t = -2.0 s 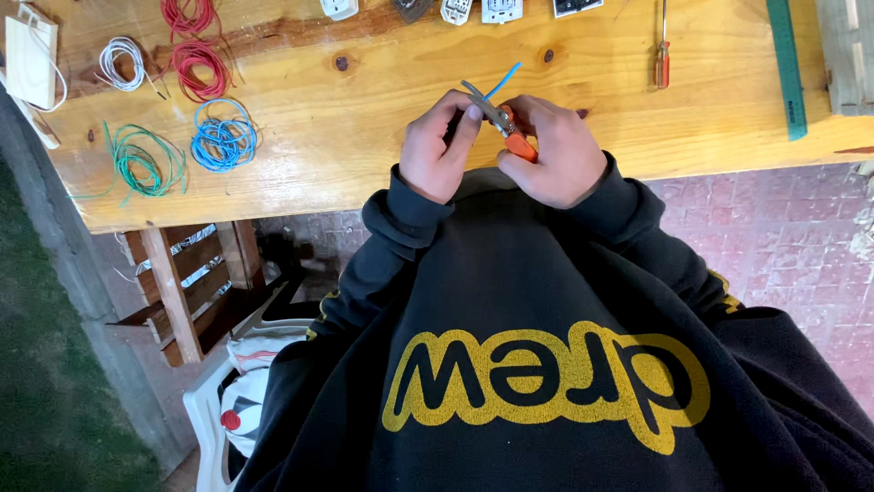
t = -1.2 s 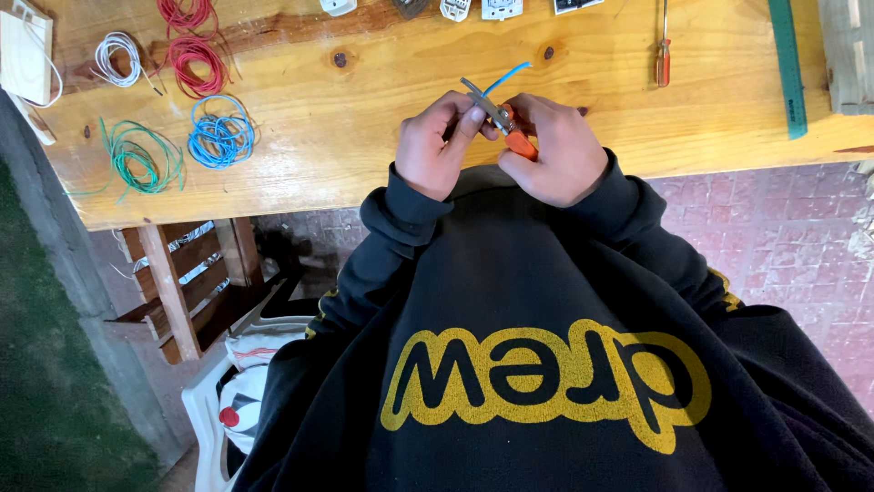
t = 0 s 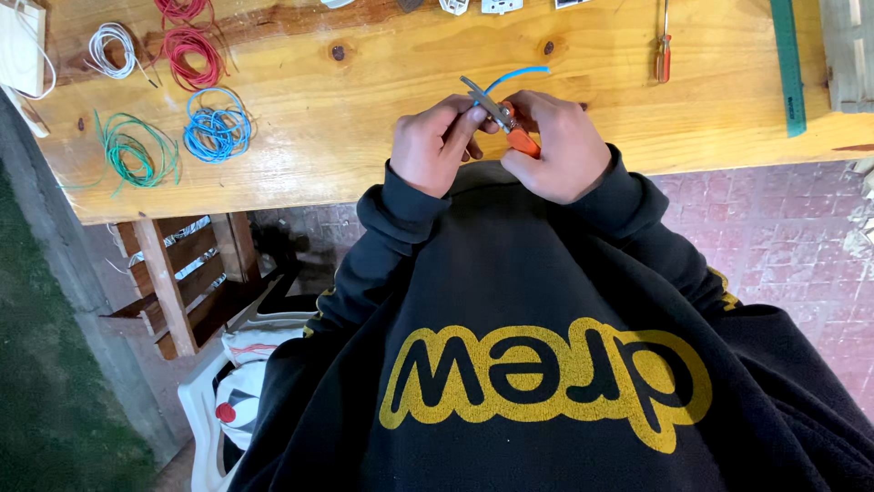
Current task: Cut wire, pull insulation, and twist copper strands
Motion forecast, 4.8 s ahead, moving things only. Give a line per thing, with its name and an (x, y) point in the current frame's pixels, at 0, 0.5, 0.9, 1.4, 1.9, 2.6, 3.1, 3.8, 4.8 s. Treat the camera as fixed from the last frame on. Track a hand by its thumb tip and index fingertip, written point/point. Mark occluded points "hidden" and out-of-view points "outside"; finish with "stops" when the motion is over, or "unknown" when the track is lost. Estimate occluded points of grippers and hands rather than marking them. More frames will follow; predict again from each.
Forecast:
short blue wire piece: (497, 82) (496, 81) (498, 82) (498, 78) (493, 67) (493, 70) (498, 70) (498, 70) (491, 64)
left hand: (478, 115)/(485, 116) (476, 108)/(484, 117) (480, 113)/(484, 119) (475, 116)/(468, 106) (462, 106)/(468, 112) (457, 107)/(467, 104) (462, 103)/(470, 101) (472, 101)/(468, 99) (466, 104)/(483, 114)
right hand: (513, 149)/(502, 130) (508, 150)/(505, 139) (510, 151)/(507, 137) (514, 150)/(505, 138) (513, 151)/(525, 143) (513, 152)/(527, 147) stops

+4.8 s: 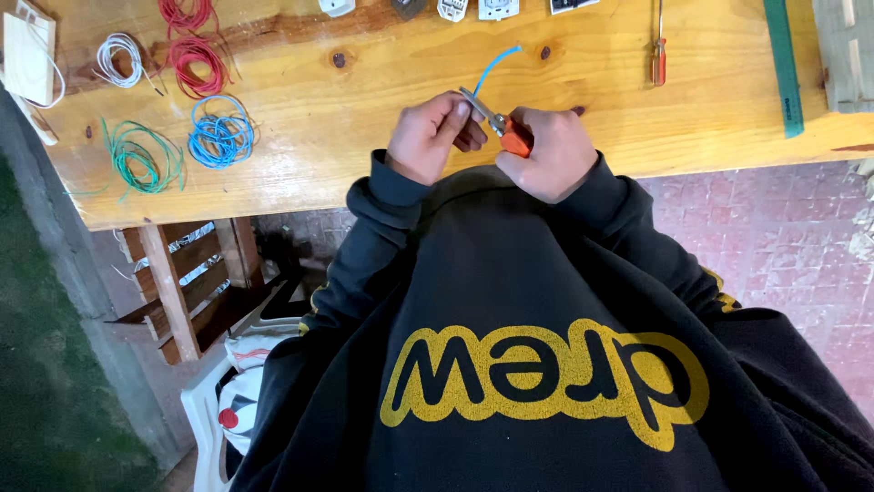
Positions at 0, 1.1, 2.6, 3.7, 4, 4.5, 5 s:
orange-handled pruning shears: (503, 128) (516, 132) (516, 143) (511, 146) (510, 139) (516, 130) (517, 132)
short blue wire piece: (488, 70) (500, 74) (496, 88) (492, 95) (488, 89) (501, 86) (504, 87)
left hand: (464, 109)/(481, 119) (469, 109)/(483, 126) (473, 119)/(483, 142) (468, 125)/(478, 142) (466, 118)/(482, 135) (475, 108)/(473, 112) (480, 114)/(479, 123)
right hand: (511, 152)/(531, 148) (516, 160)/(511, 156) (521, 163)/(510, 156) (514, 166)/(521, 157) (514, 161)/(519, 160) stops

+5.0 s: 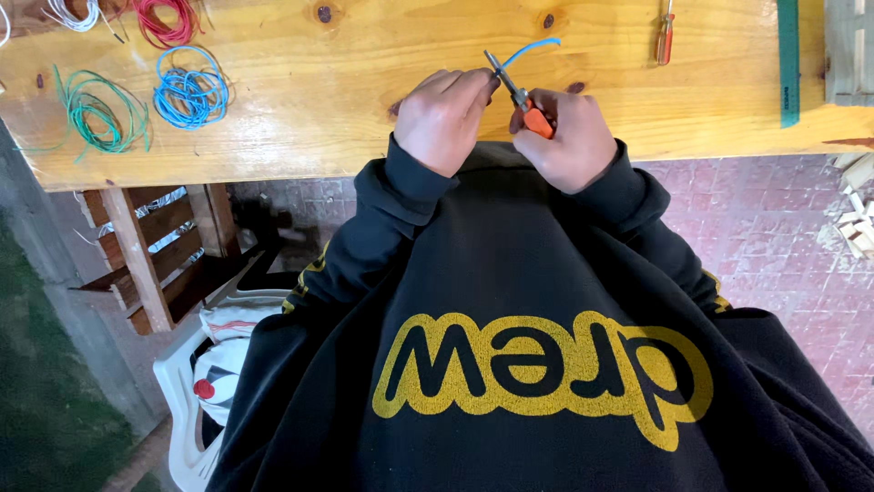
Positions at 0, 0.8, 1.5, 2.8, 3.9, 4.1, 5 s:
orange-handled pruning shears: (526, 107) (528, 104) (527, 112) (531, 122) stops
short blue wire piece: (516, 55) (522, 59) (530, 68) (528, 70) stops
left hand: (488, 84)/(486, 95) (500, 87)/(501, 85) (492, 89)/(499, 114) (490, 101)/(501, 127) (485, 104)/(506, 132) (487, 104)/(501, 132) (492, 111)/(503, 135)
right hand: (524, 135)/(521, 137) (520, 141)/(515, 138) (524, 145)/(525, 142) (523, 151)/(528, 152) (526, 150)/(537, 153) (526, 160)/(523, 150) (531, 157)/(536, 147)

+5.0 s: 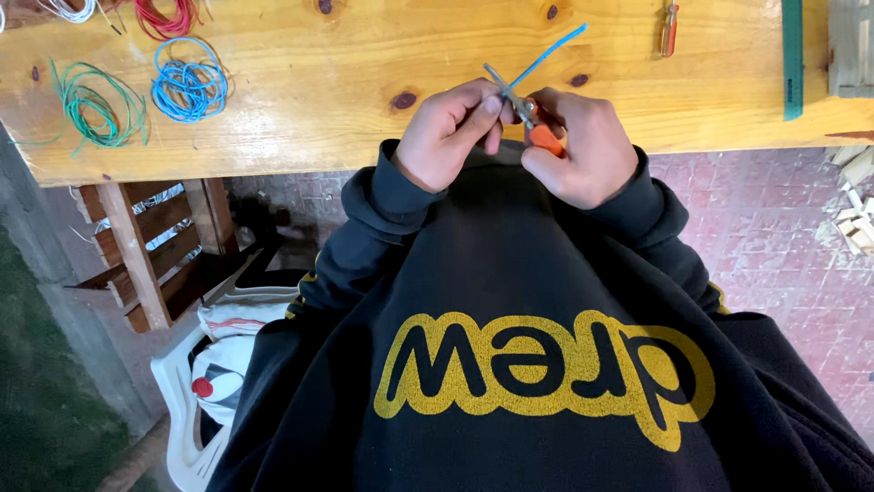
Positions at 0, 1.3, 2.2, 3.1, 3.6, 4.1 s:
orange-handled pruning shears: (531, 120) (552, 60) (558, 47) stops
short blue wire piece: (534, 64) (509, 74) (607, 111) (591, 113) (600, 123) (510, 135)
left hand: (497, 101)/(508, 126) (477, 108)/(481, 113) (430, 122)/(438, 134) unknown
right hand: (535, 150)/(540, 139) (539, 31)/(568, 20) (626, 107)/(626, 99) (598, 120)/(594, 116) (621, 122)/(630, 129) (526, 131)/(528, 116)

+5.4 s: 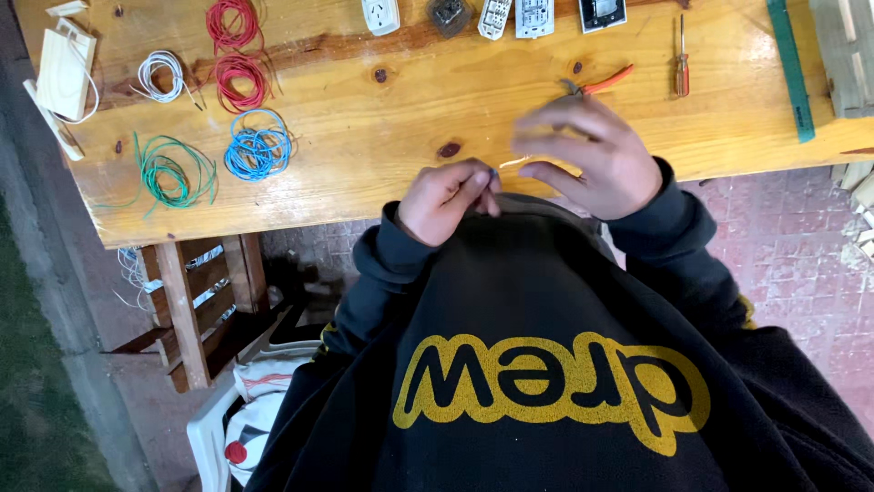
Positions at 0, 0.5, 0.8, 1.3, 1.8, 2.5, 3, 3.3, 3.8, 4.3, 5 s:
short blue wire piece: (493, 171) (519, 148) (520, 141) (521, 124) (519, 129) (522, 154) (506, 152) (519, 159) (526, 141) (525, 133) (519, 148)
left hand: (484, 174)/(496, 189) (512, 158)/(517, 164) (515, 142)/(515, 139) (519, 125)/(513, 124) (511, 129)/(513, 126) (522, 161)/(522, 168) (512, 155)/(505, 154) (520, 159)/(528, 186) (520, 150)/(523, 143) (519, 140)/(521, 136) (515, 148)/(517, 163)
right hand: (521, 166)/(521, 145) (545, 131)/(549, 138) (547, 129)/(544, 135) (547, 118)/(549, 120) (545, 119)/(545, 126) (538, 136)/(544, 151) (525, 139)/(524, 152) (528, 142)/(534, 151) (538, 135)/(535, 143) (538, 130)/(539, 133) (532, 138)/(534, 141)

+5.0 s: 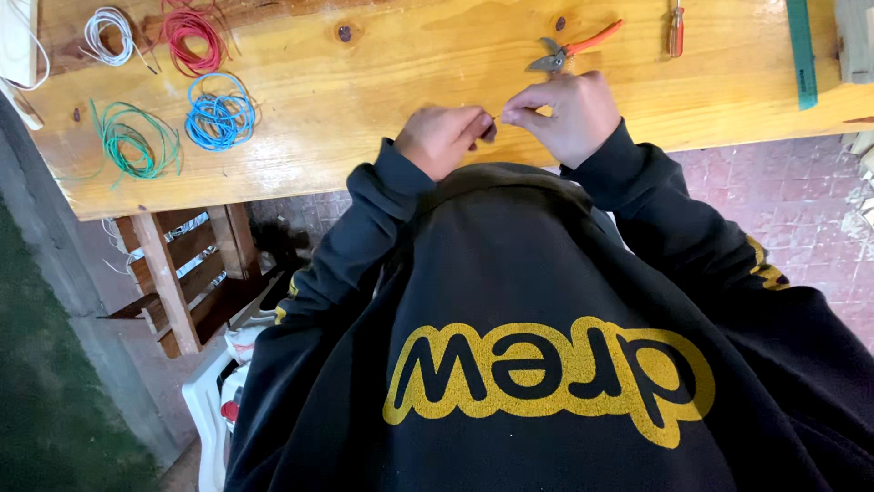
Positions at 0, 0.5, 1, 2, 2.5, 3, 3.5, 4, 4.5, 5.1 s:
short blue wire piece: (492, 119) (494, 121) (494, 118) (490, 118) (495, 109) (489, 112) (487, 114) (492, 120) (503, 120) (500, 66)
left hand: (487, 119)/(490, 135) (491, 122)/(492, 126) (489, 123)/(490, 124) (499, 123)/(493, 106) (490, 111)/(492, 111) (488, 113)/(487, 106) (484, 114)/(483, 107) (492, 121)/(492, 113) (496, 118)/(496, 113) (495, 71)/(509, 70)
right hand: (505, 108)/(507, 112) (510, 110)/(513, 113) (509, 115)/(513, 117) (511, 111)/(513, 113) (513, 107)/(517, 106) (525, 95)/(526, 120) (527, 101)/(531, 103) (520, 124)/(531, 96) (518, 118)/(532, 146) (502, 99)/(502, 96)

